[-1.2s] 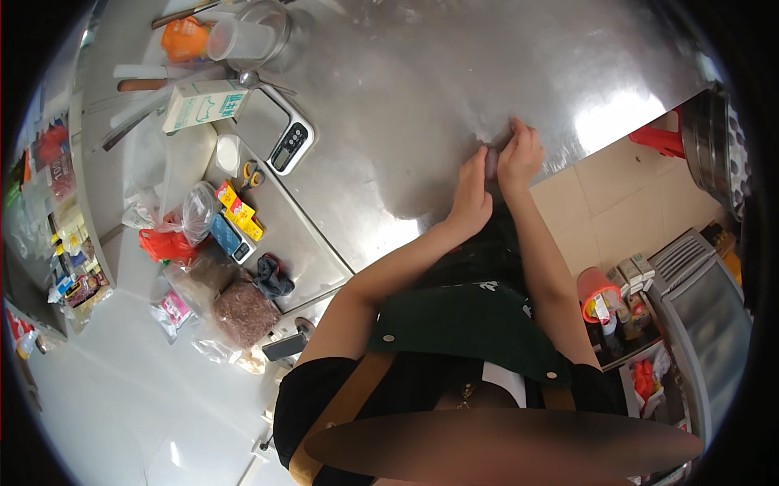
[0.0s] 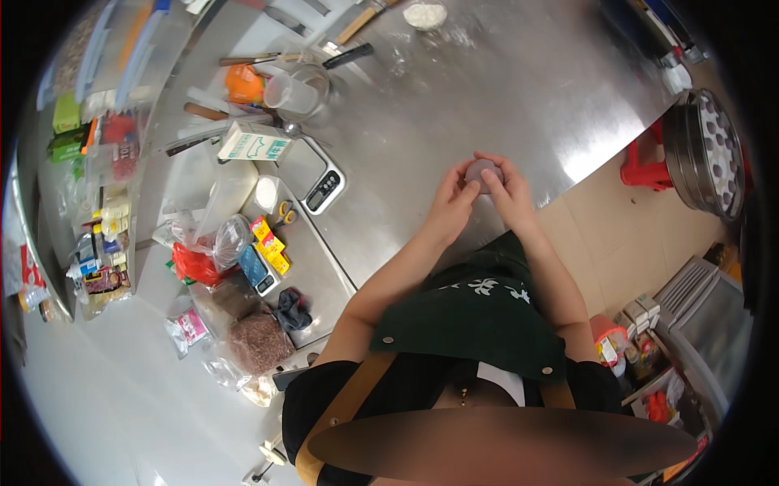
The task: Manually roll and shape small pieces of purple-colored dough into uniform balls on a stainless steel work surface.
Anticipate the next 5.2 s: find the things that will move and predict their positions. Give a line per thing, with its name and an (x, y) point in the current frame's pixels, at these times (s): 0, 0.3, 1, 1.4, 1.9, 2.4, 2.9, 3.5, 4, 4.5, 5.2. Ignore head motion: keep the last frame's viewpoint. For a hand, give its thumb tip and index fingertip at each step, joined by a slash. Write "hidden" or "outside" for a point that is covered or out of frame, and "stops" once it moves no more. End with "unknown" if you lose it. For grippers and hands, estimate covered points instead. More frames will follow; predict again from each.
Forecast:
purple dough ball: (483, 175) (456, 174) (446, 185) (442, 191) (427, 199) (423, 203) (417, 202) (414, 199) (415, 200) (415, 200) (407, 208)
left hand: (478, 183)/(474, 160) (439, 175)/(453, 154) (415, 179)/(449, 162) (403, 182)/(443, 163) (394, 209)/(440, 171) (390, 216)/(428, 168) (391, 217)/(422, 168) (377, 207)/(422, 174) (382, 209)/(424, 176) (376, 203)/(424, 174) (382, 216)/(420, 178)
right hand: (483, 173)/(480, 155) (468, 169)/(464, 141) (441, 192)/(420, 166) (431, 197)/(411, 172) (422, 202)/(402, 171) (415, 214)/(391, 172) (411, 199)/(392, 170) (407, 192)/(392, 168) (415, 183)/(395, 171) (407, 195)/(393, 170) (401, 206)/(384, 175)

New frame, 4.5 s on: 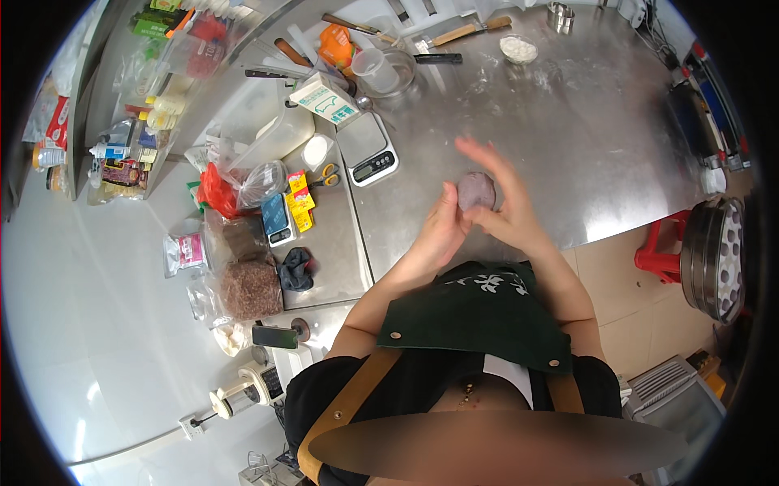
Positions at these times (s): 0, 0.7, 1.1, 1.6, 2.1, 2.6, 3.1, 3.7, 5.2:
purple dough ball: (476, 192) (465, 197) (467, 203) (504, 191) (500, 178) (503, 170) (501, 169) (503, 170) (495, 173)
left hand: (441, 182)/(485, 176) (444, 194)/(480, 179) (440, 196)/(483, 184) (500, 186)/(510, 185) (503, 194)/(490, 172) (502, 183)/(491, 158) (495, 181)/(491, 165) (496, 177)/(496, 165) (484, 175)/(488, 164)
right hand: (476, 182)/(470, 158) (463, 193)/(457, 161) (466, 193)/(459, 181) (512, 182)/(507, 165) (508, 186)/(505, 170) (508, 183)/(512, 159) (510, 170)/(514, 150) (512, 165)/(515, 148) unknown

